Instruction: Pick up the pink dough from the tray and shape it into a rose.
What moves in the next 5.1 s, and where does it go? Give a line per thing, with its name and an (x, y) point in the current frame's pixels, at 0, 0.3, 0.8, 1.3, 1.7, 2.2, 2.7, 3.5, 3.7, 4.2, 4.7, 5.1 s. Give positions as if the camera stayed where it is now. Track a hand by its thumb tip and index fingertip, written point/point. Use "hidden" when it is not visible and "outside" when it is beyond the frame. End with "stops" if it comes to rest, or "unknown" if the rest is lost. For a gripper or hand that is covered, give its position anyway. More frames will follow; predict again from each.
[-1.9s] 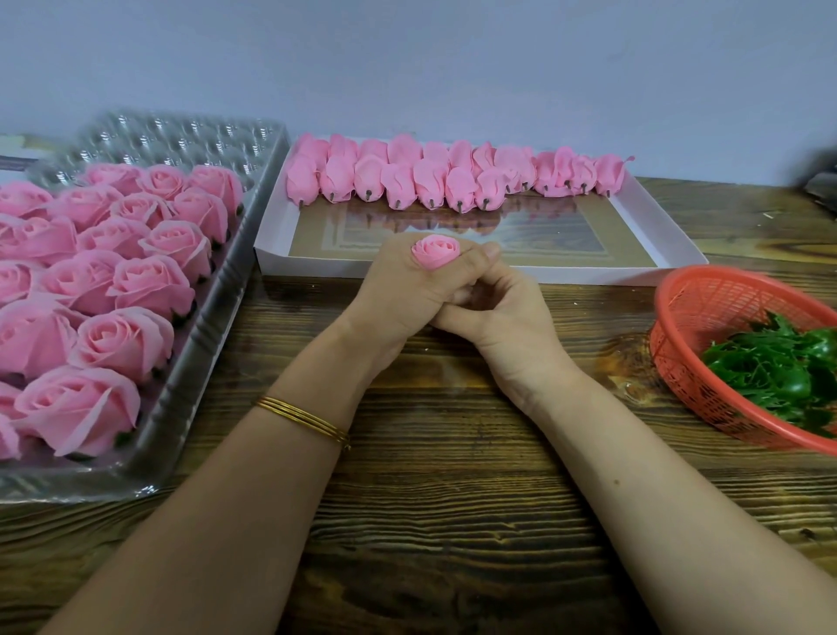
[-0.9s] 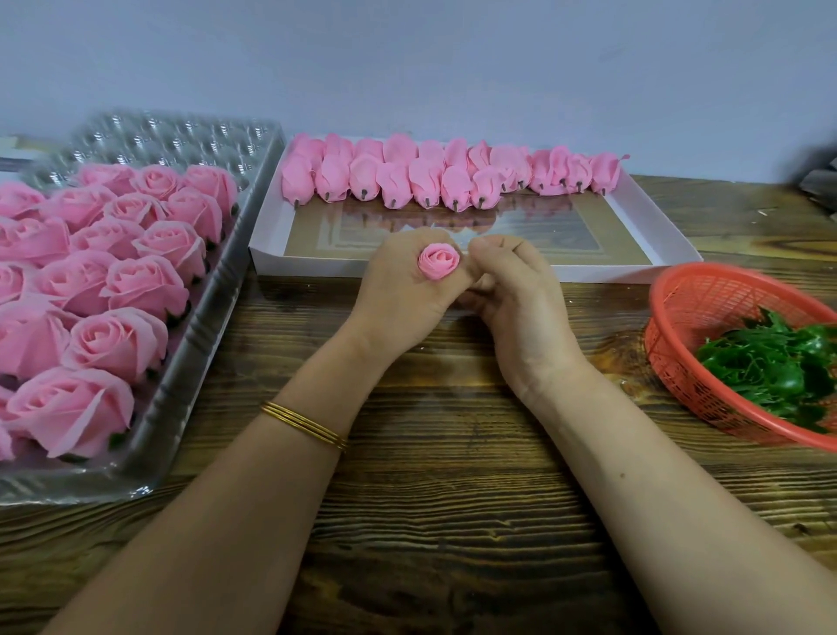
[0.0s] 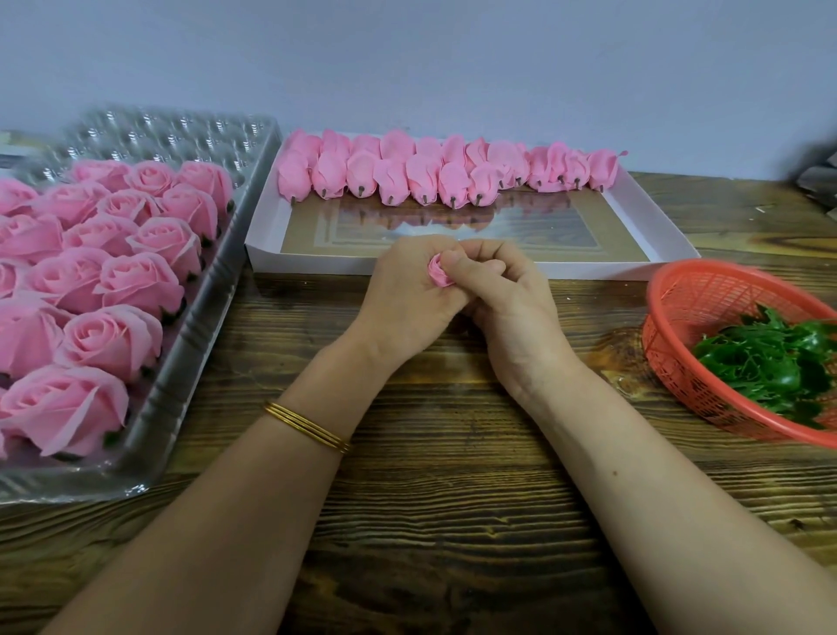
pink rose bud: (438, 270) (439, 261) (412, 241) (418, 244) (424, 246) (425, 248) (415, 239) (421, 238) (425, 239) (423, 240) (447, 266) (447, 269)
left hand: (495, 266)/(471, 288) (484, 251)/(462, 286) (448, 205)/(453, 246) (459, 207)/(468, 244) (480, 230)/(474, 254) (481, 253)/(484, 264) (466, 224)/(457, 244) (470, 236)/(467, 240) (474, 240)/(464, 236) (480, 245)/(477, 235) (489, 273)/(478, 260) (487, 278)/(475, 262)
right hand: (441, 264)/(446, 258) (469, 239)/(446, 254) (427, 292)/(440, 245) (404, 306)/(416, 271) (413, 302)/(423, 279) (418, 303)/(410, 272) (412, 295)/(426, 269) (417, 296)/(442, 285) (417, 299)/(449, 288) (427, 294)/(437, 289) (451, 239)/(429, 244) (444, 252)/(427, 253)

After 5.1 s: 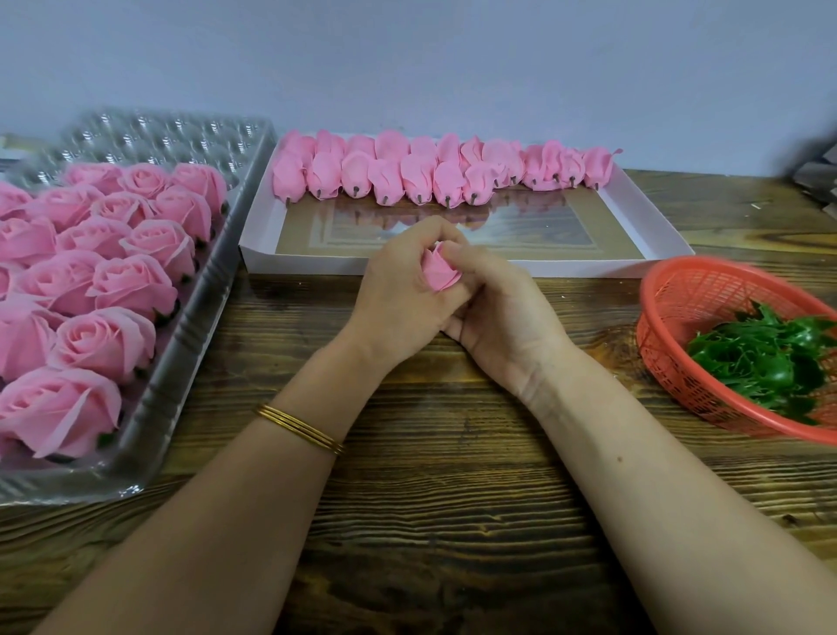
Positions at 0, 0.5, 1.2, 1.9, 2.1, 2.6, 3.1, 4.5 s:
pink rose bud: (439, 268) (438, 272) (411, 241) (413, 240) (410, 239) (414, 243) (407, 241) (437, 267)
left hand: (480, 277)/(468, 262) (469, 281)/(470, 258) (457, 238)/(447, 237) (470, 231)/(456, 221) (461, 228)/(458, 219) (470, 234)/(457, 220) (459, 235)/(451, 225) (468, 277)/(476, 231)
right hand: (437, 252)/(420, 253) (434, 254)/(419, 254) (441, 276)/(431, 264) (412, 293)/(421, 296) (411, 283)/(408, 285) (410, 298)/(436, 295) (402, 300)/(435, 283) (436, 254)/(420, 260)

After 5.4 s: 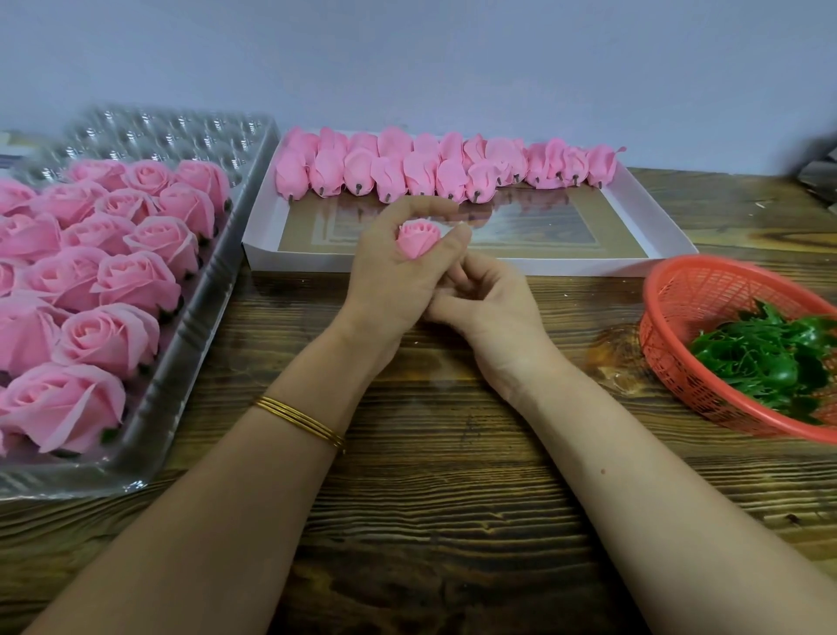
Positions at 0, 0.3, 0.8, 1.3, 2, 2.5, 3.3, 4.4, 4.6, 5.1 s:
pink rose bud: (418, 241) (421, 241) (415, 240) (418, 241) (419, 240) (419, 242) (435, 259) (437, 271) (442, 266) (433, 259)
left hand: (463, 232)/(456, 214) (472, 235)/(461, 218) (467, 233)/(463, 219) (474, 237)/(476, 219) (475, 241)/(472, 220) (473, 243)/(472, 227) (478, 270)/(475, 253) (468, 278)/(477, 265) (481, 272)/(481, 261) (476, 258)/(469, 248)
right hand: (417, 312)/(420, 293) (409, 301)/(430, 284) (407, 304)/(423, 281) (416, 300)/(429, 300) (416, 302)/(429, 291) (411, 299)/(425, 282) (449, 241)/(423, 245) (436, 257)/(427, 271) (452, 242)/(430, 255) (507, 206)/(477, 253)

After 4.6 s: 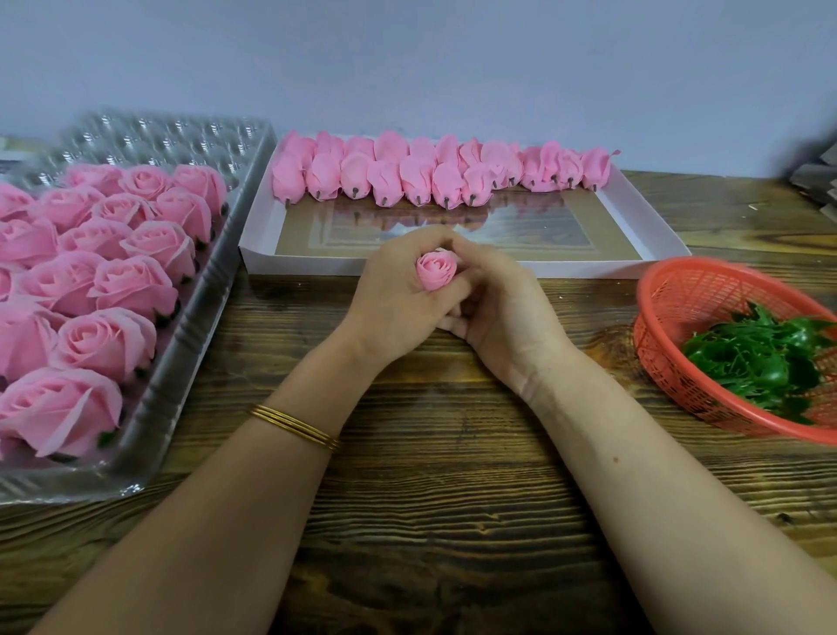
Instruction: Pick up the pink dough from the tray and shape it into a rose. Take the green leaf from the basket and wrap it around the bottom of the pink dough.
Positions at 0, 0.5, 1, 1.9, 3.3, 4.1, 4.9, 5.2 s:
pink rose bud: (437, 270) (428, 262) (427, 259) (422, 259) (423, 260) (423, 259) (420, 258) (414, 252)
green leaf calyx: hidden hidden hidden hidden hidden (724, 259) (584, 243) (528, 262)
left hand: (476, 275)/(475, 264) (471, 261)/(464, 251) (462, 261)/(458, 258) (458, 259)/(454, 260) (461, 261)/(459, 260) (460, 260)/(457, 261) (457, 257)/(454, 258) (448, 250)/(448, 254)
right hand: (447, 245)/(426, 258) (501, 210)/(472, 256) (623, 240)/(616, 235) (663, 339)/(668, 332) (662, 331)/(638, 324) (691, 262)/(686, 234) (589, 232)/(572, 221) (538, 235)/(502, 255)

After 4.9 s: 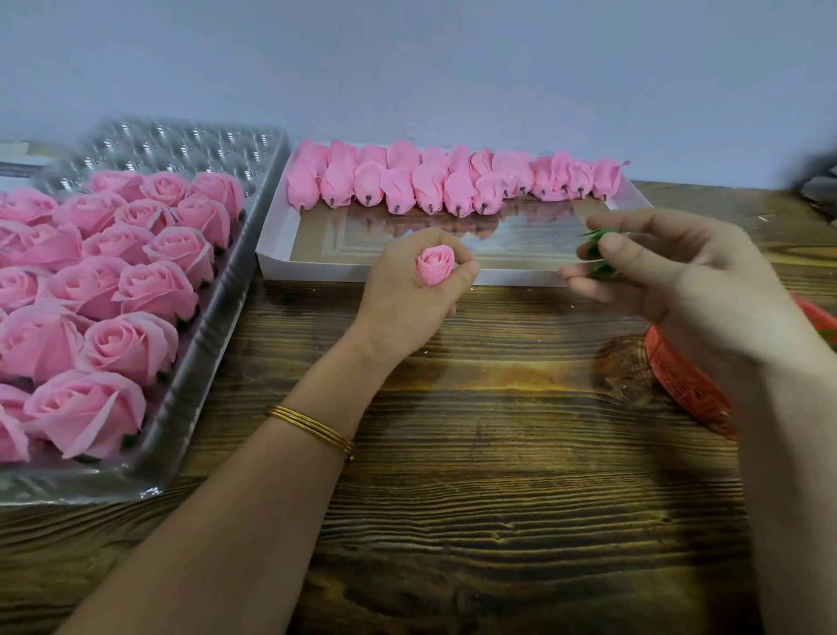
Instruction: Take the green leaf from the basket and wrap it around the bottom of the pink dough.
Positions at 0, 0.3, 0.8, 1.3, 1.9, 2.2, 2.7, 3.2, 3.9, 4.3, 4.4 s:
pink rose bud: (435, 266) (429, 260) (404, 248) (409, 255) (428, 260) (426, 260) (428, 260) (431, 263) stops
green leaf calyx: (600, 254) (544, 272) (485, 298) (459, 296) (452, 295) (446, 296) (445, 297) (449, 290) stops
left hand: (472, 265)/(469, 267) (463, 259)/(463, 262) (443, 219)/(456, 239) (426, 206)/(443, 232) (455, 213)/(466, 243) (450, 214)/(467, 242) (454, 213)/(477, 243) (457, 217)/(475, 256) (464, 225)/(480, 264) (469, 224)/(488, 265) (469, 224)/(490, 265)
right hand: (606, 243)/(588, 232) (555, 246)/(517, 264) (491, 292)/(473, 279) (445, 310)/(450, 285) (439, 318)/(454, 278) (458, 299)/(447, 277) (454, 297)/(454, 277) (446, 304)/(447, 273) (446, 315)/(449, 280) (448, 311)/(453, 273) (449, 308)/(453, 275)

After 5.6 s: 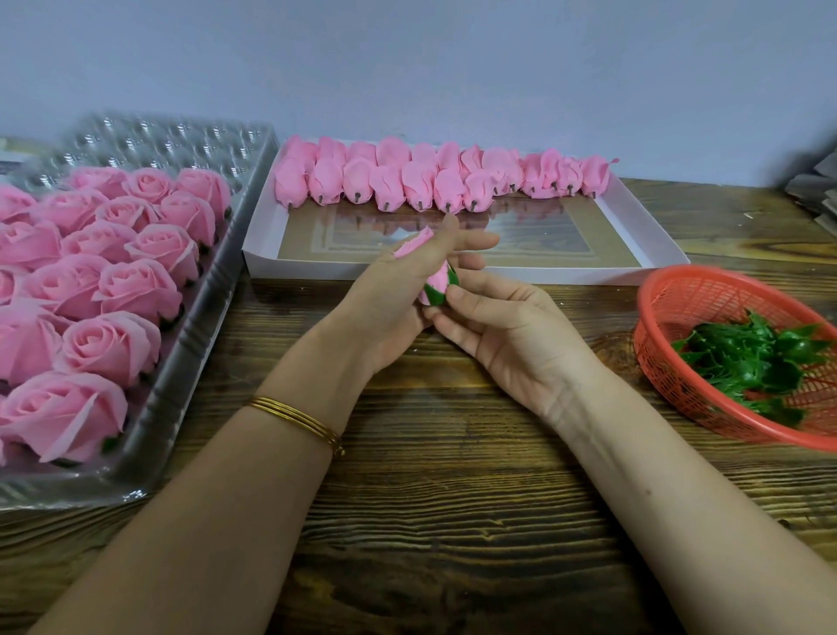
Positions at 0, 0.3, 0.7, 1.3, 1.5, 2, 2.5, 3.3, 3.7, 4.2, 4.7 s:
pink rose bud: (428, 261) (429, 261) (430, 263) (432, 263) (431, 262) (441, 256) (436, 261) (434, 254) (467, 292) (476, 282) (466, 282)
green leaf calyx: (438, 292) (440, 293) (438, 299) (432, 306) (431, 306) (440, 285) (441, 314) hidden hidden hidden hidden
left hand: (454, 213)/(498, 242) (457, 212)/(497, 229) (466, 222)/(502, 239) (484, 260)/(484, 255) (487, 270)/(478, 274) (486, 300)/(489, 264) (498, 292)/(488, 291) (478, 255)/(471, 275) (502, 312)/(498, 320) (483, 307)/(502, 309) (483, 301)/(481, 313)
right hand: (445, 296)/(426, 278) (451, 296)/(431, 273) (446, 298)/(430, 276) (438, 306)/(425, 275) (440, 306)/(423, 266) (455, 294)/(424, 265) (446, 301)/(416, 262) (488, 259)/(485, 254) (466, 253)/(456, 240) (441, 272)/(433, 250) (429, 287)/(441, 251)

